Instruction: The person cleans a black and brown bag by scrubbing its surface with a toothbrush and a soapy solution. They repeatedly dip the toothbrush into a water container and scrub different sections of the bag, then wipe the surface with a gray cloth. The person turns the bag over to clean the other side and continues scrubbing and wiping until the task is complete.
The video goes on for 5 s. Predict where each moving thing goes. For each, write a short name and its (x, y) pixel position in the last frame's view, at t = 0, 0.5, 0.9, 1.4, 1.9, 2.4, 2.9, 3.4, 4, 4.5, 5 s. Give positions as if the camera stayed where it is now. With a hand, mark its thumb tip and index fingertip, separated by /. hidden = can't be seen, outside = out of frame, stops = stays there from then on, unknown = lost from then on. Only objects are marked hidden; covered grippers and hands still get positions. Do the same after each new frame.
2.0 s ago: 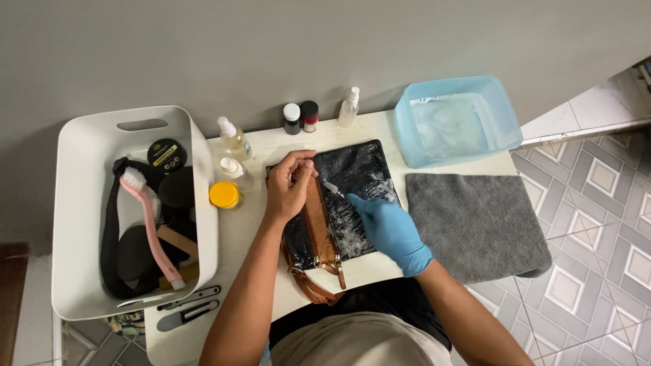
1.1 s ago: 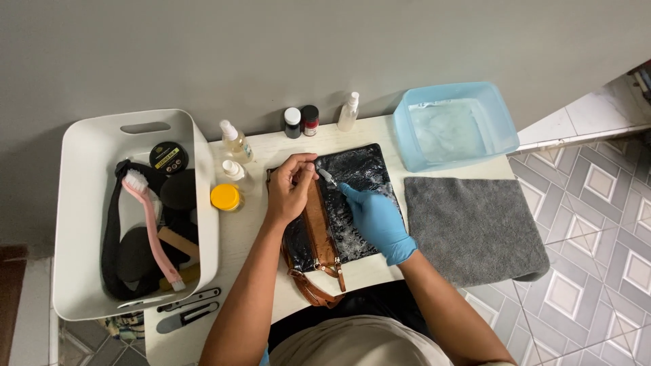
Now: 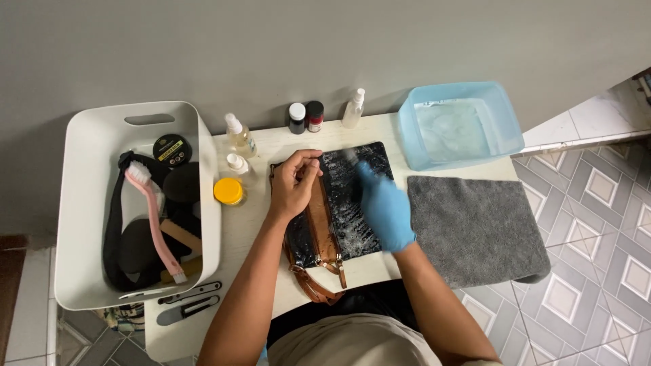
clear toothbrush: (358, 165) (358, 179) (366, 187) (380, 186) (338, 229) (382, 184) (360, 191) (349, 178) (330, 169) (349, 162) (364, 166)
right hand: (369, 186)/(357, 166) (374, 203)/(366, 189) (379, 215)/(376, 205) (392, 209)/(381, 189) (361, 252)/(345, 233) (394, 214)/(386, 196) (377, 215)/(363, 196) (357, 202)/(349, 182) (343, 192)/(333, 170) (349, 181)/(341, 160) (375, 188)/(367, 168)

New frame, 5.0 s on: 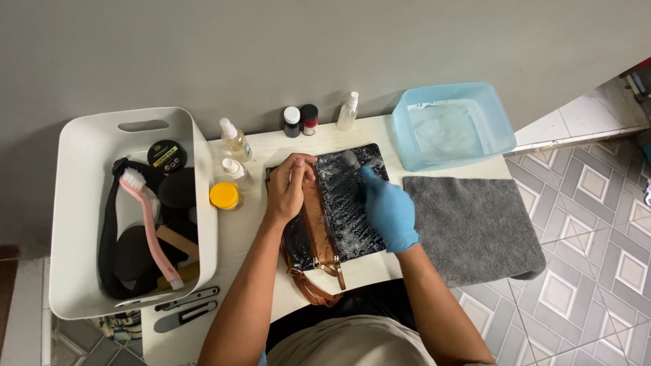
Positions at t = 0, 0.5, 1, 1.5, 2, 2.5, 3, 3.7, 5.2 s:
clear toothbrush: (359, 168) (340, 197) (357, 182) (359, 168) (341, 177) (323, 185) (337, 173) (348, 200) (353, 206)
right hand: (371, 189)/(362, 169) (358, 213)/(342, 195) (371, 204)/(358, 186) (375, 187)/(363, 165) (356, 193)/(341, 177) (331, 202)/(321, 188) (344, 199)/(334, 176) (370, 211)/(356, 202) (372, 222)/(357, 210)

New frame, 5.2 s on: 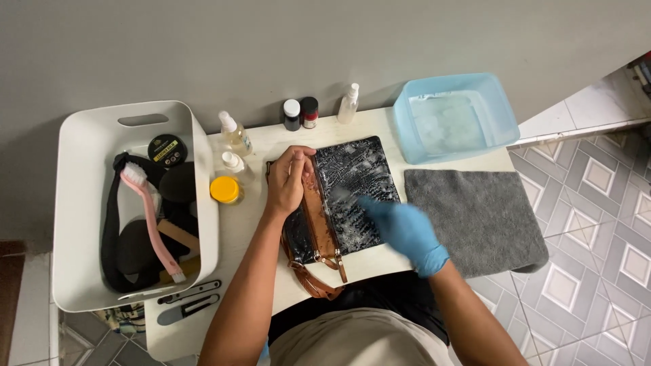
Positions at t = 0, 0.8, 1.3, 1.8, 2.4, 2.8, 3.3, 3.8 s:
clear toothbrush: (354, 199) (346, 239) (366, 236) (390, 209) (393, 224) (373, 256) (401, 246) (401, 203)
right hand: (373, 215)/(358, 203) (371, 255)/(350, 239) (385, 263)/(374, 249) (411, 233)/(397, 209) (412, 250)/(401, 228) (387, 278)/(381, 256) (405, 271)/(404, 249) (413, 227)/(401, 206)

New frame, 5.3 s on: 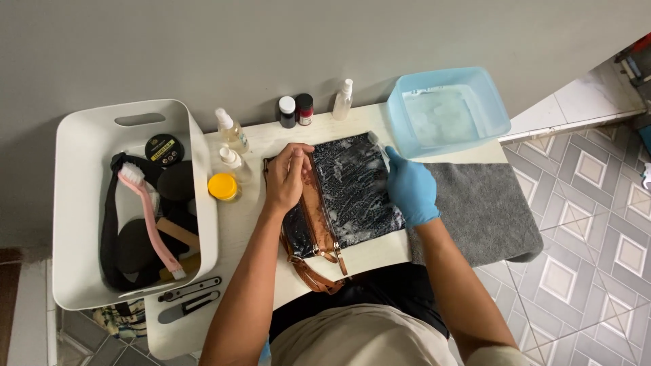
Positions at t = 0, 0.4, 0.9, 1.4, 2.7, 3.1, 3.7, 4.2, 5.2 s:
clear toothbrush: (384, 149) (359, 160) (373, 146) (358, 155) (331, 172) (372, 169) (385, 189) (374, 215) (299, 164)
left hand: (296, 149)/(312, 152) (296, 149)/(313, 153) (296, 149)/(312, 151) (294, 148)/(311, 152) (294, 149)/(311, 153) (294, 149)/(311, 152) (297, 151)/(313, 154) (297, 151)/(312, 152) (300, 155)/(309, 176)
right hand: (394, 164)/(388, 148) (368, 181)/(357, 161) (383, 164)/(375, 147) (367, 169)/(353, 158) (350, 189)/(335, 172) (384, 188)/(369, 169) (402, 215)/(391, 194) (395, 239)/(379, 221) (396, 180)/(408, 159)

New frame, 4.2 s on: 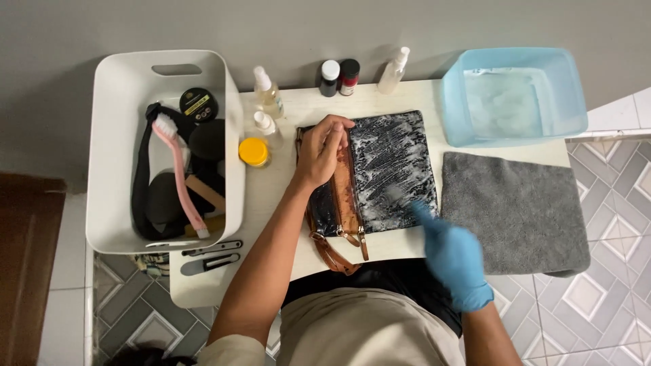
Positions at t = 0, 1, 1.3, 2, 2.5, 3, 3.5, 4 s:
clear toothbrush: (408, 202) (338, 138) stops
gray cloth: (513, 213) (513, 213) (511, 210) (474, 201) (467, 197) (463, 202) (466, 207) (487, 215)
left hand: (337, 123)/(353, 126) (340, 128)/(346, 152) stops
right hand: (427, 231)/(413, 210) (441, 169)/(459, 147) (452, 177)/(470, 171) (439, 135)/(435, 133) (401, 128)/(402, 112) (361, 143)/(354, 136) (368, 223)/(353, 225) (493, 234)/(480, 228)

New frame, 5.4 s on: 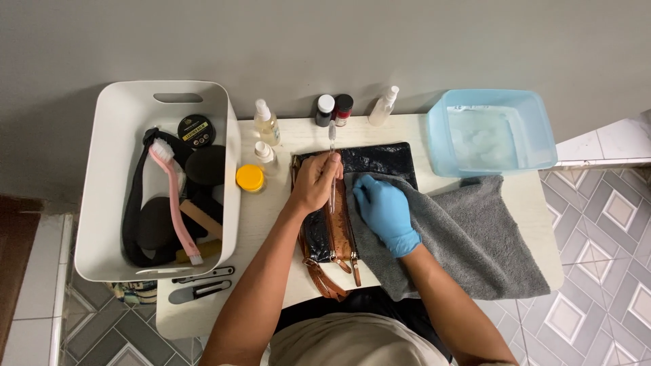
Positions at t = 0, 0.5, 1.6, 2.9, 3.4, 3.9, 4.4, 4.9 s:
clear toothbrush: (333, 168) (332, 168) (335, 167) (335, 169) (336, 167) (327, 162) (385, 221) (423, 235)
gray cloth: (458, 239) (455, 240) (462, 266) (501, 241) (513, 238) (520, 245) stops
left hand: (334, 153)/(337, 177) (334, 154)/(336, 178) (336, 153)/(340, 178) (338, 159)/(338, 178) (338, 154)/(340, 178) (332, 157)/(338, 182) (410, 225)/(405, 216) (413, 271)/(402, 226)
right hand: (355, 192)/(357, 188) (367, 152)/(372, 156) (396, 238)/(400, 235) (582, 214)/(574, 210) (478, 208)/(500, 190) (477, 222)/(491, 203) (396, 257)/(402, 224) (418, 252)/(415, 255)

